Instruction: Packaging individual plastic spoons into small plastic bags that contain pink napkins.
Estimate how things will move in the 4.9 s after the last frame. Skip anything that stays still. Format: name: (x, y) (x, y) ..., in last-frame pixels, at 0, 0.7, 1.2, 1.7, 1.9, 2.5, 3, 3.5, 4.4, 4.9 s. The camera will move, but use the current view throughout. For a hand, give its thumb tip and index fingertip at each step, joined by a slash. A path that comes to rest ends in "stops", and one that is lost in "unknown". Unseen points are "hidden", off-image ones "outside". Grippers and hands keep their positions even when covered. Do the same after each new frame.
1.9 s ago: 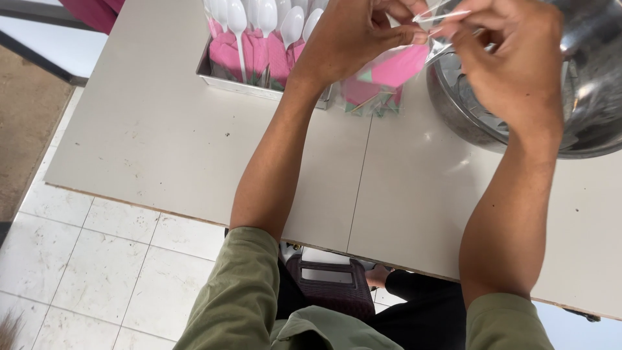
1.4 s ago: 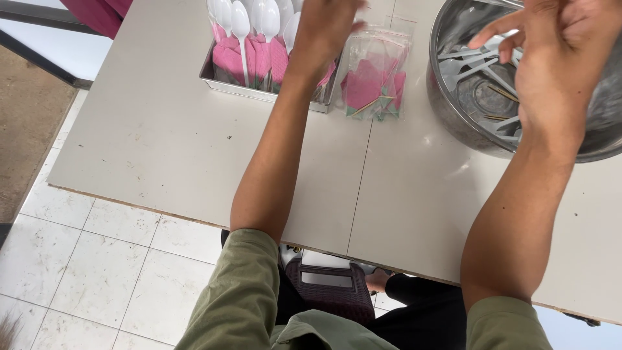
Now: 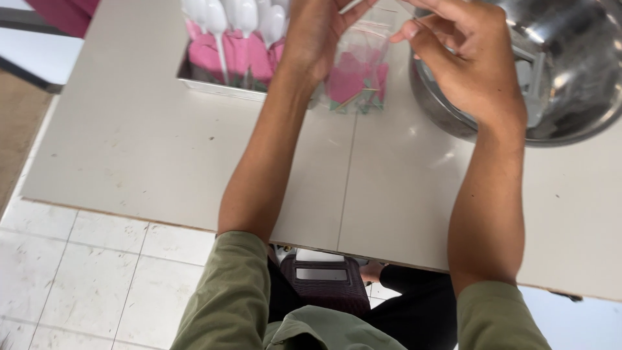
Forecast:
clear bag with pink napkin: hidden hidden outside outside outside outside outside outside outside (274, 4)
right hand: (410, 22)/(396, 1) (460, 74)/(434, 77) (446, 98)/(413, 89) (459, 111)/(424, 115) (458, 89)/(440, 90) (582, 17)/outside outside outside outside outside

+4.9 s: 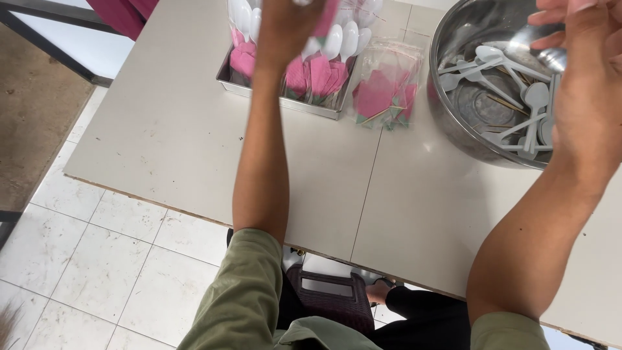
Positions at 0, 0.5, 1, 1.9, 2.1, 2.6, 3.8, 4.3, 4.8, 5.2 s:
clear bag with pink napkin: (385, 87) (385, 87) (385, 87) (349, 128) (344, 139) (344, 146) (381, 149) (398, 130) (389, 118) (381, 132)
left hand: (319, 9)/outside (261, 48)/(250, 15) (302, 31)/(288, 27) (389, 90)/(401, 89) (383, 86)/(395, 83) (379, 92)/(386, 87) (406, 113)/(404, 105) (409, 110)/(412, 99) (384, 96)/(386, 85) (387, 92)/(391, 87)
right hand: outside/(557, 3) (518, 28)/(512, 7) (363, 122)/(373, 101) (382, 123)/(376, 116) (361, 146)/(370, 127) (367, 150)/(396, 107) (399, 131)/(422, 99) (399, 134)/(408, 109) (386, 140)/(408, 109) (389, 138)/(392, 147)

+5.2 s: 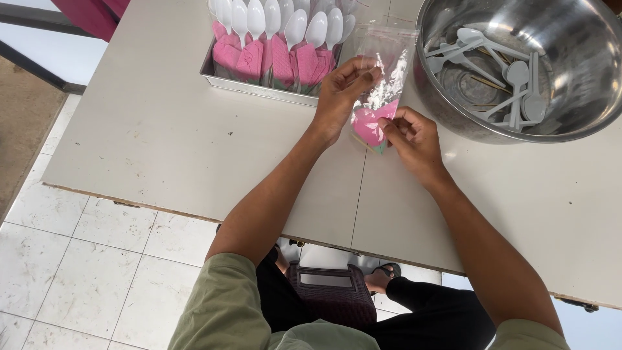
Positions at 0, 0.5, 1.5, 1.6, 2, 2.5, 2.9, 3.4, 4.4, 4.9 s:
clear bag with pink napkin: (377, 107) (369, 119) (390, 90) (393, 89) (383, 76) (375, 73) (376, 75) (375, 75) (371, 66) (362, 55)
left hand: (376, 75)/(380, 70) (394, 95)/(393, 92) (368, 79)/(365, 75) (368, 77)/(368, 69) (361, 67)/(343, 25) (362, 70)/(341, 22) (359, 68)/(343, 24) (354, 62)/(344, 38) (334, 54)/(335, 60) (319, 48)/(336, 56)
right hand: (381, 121)/(384, 130) (399, 114)/(404, 94) (406, 112)/(405, 98) (415, 110)/(402, 101) (396, 117)/(390, 101) (387, 122)/(382, 101) (383, 127)/(384, 95) (391, 122)/(389, 98) (491, 115)/(476, 105) (527, 41)/(526, 32)

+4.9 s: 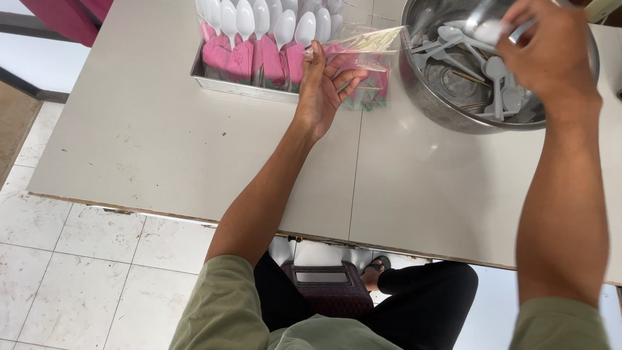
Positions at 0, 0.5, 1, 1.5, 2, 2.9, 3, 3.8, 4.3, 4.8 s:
clear bag with pink napkin: (354, 52) (356, 44) (349, 46) (350, 52) (365, 45) (294, 36) (291, 37) (281, 56) stops
white plastic spoon: (492, 31) (453, 14) (372, 32) (348, 53) (379, 36) (308, 28) (306, 27) (300, 34) stops
clear bag with pink napkin: (369, 83) (369, 83) (369, 83) (369, 83) (369, 83) (369, 83) (369, 83) (369, 83) (379, 56) hidden
left hand: (314, 46)/(328, 54) (307, 42)/(321, 52) (304, 43)/(319, 59) (309, 44)/(327, 50) (338, 57)/(342, 52) (274, 54)/(276, 50) (273, 56)/(266, 43) (284, 59)/(266, 51) (286, 49)/(274, 42) (324, 46)/(358, 66)
right hand: (505, 37)/(504, 28) outside/(507, 13) (390, 24)/(382, 20) (373, 102)/outside (409, 27)/(412, 19) outside/(488, 17) outside/(487, 18) (341, 113)/(338, 78) (352, 90)/(347, 99) (370, 76)/(368, 75)

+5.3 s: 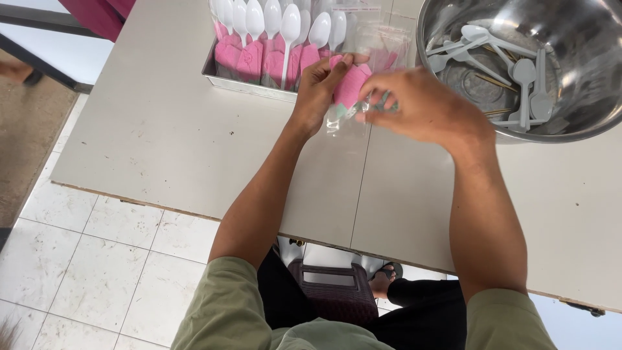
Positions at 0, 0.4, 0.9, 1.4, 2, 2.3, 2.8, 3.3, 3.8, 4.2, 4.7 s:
clear bag with pink napkin: (350, 82) (349, 85) (351, 83) (346, 75) (346, 101) (352, 102) (361, 86) (370, 70) (387, 27) (346, 40) (338, 44)
left hand: (349, 58)/(365, 60) (363, 76)/(365, 78) (369, 75)/(370, 58) (342, 46)/(381, 61) (366, 77)/(389, 84) (376, 86)/(381, 80) (376, 91)/(376, 64) (372, 79)/(369, 72) (336, 51)/(313, 33) (315, 43)/(298, 13) (308, 41)/(294, 22)
right hand: (363, 122)/(362, 107) (391, 63)/(390, 47) (389, 55)/(390, 56) (389, 42)/(386, 12) (381, 62)/(369, 30) (377, 75)/(368, 63) (397, 55)/(394, 55) (407, 54)/(409, 54) (432, 23)/(411, 21) (394, 81)/(381, 93) (395, 86)/(372, 46)

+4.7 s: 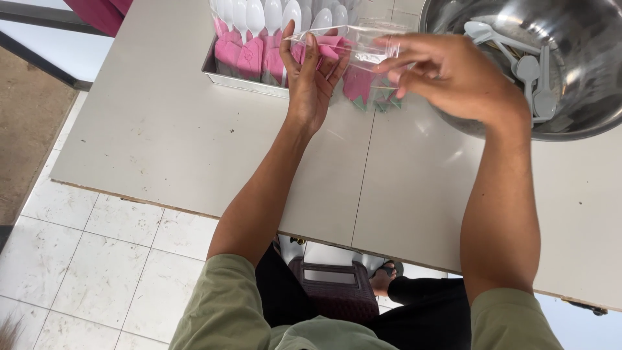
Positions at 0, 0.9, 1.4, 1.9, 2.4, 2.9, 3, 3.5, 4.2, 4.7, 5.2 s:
white plastic spoon: hidden hidden (502, 75) (500, 65) (505, 50) (513, 27) (499, 24) (461, 32) (388, 68) (414, 45) (411, 43)
white plastic spoon: hidden hidden (496, 79) (482, 97) (482, 97) (482, 97) (482, 97) hidden hidden hidden hidden
left hand: (309, 41)/(294, 22) (313, 40)/(304, 25) (313, 40)/(304, 25) (312, 41)/(306, 25) (308, 41)/(308, 28) (306, 40)/(314, 46) (306, 41)/(313, 51) (305, 41)/(321, 56) stops
right hand: (396, 86)/(373, 45) (516, 102)/(519, 112) (555, 93)/(535, 85) (541, 77)/(535, 68) (568, 3)/(562, 30) outside/(505, 24) outside/(504, 22) (415, 27)/(420, 32) (363, 65)/(375, 45) (389, 38)/(390, 30) (368, 43)/(385, 33)

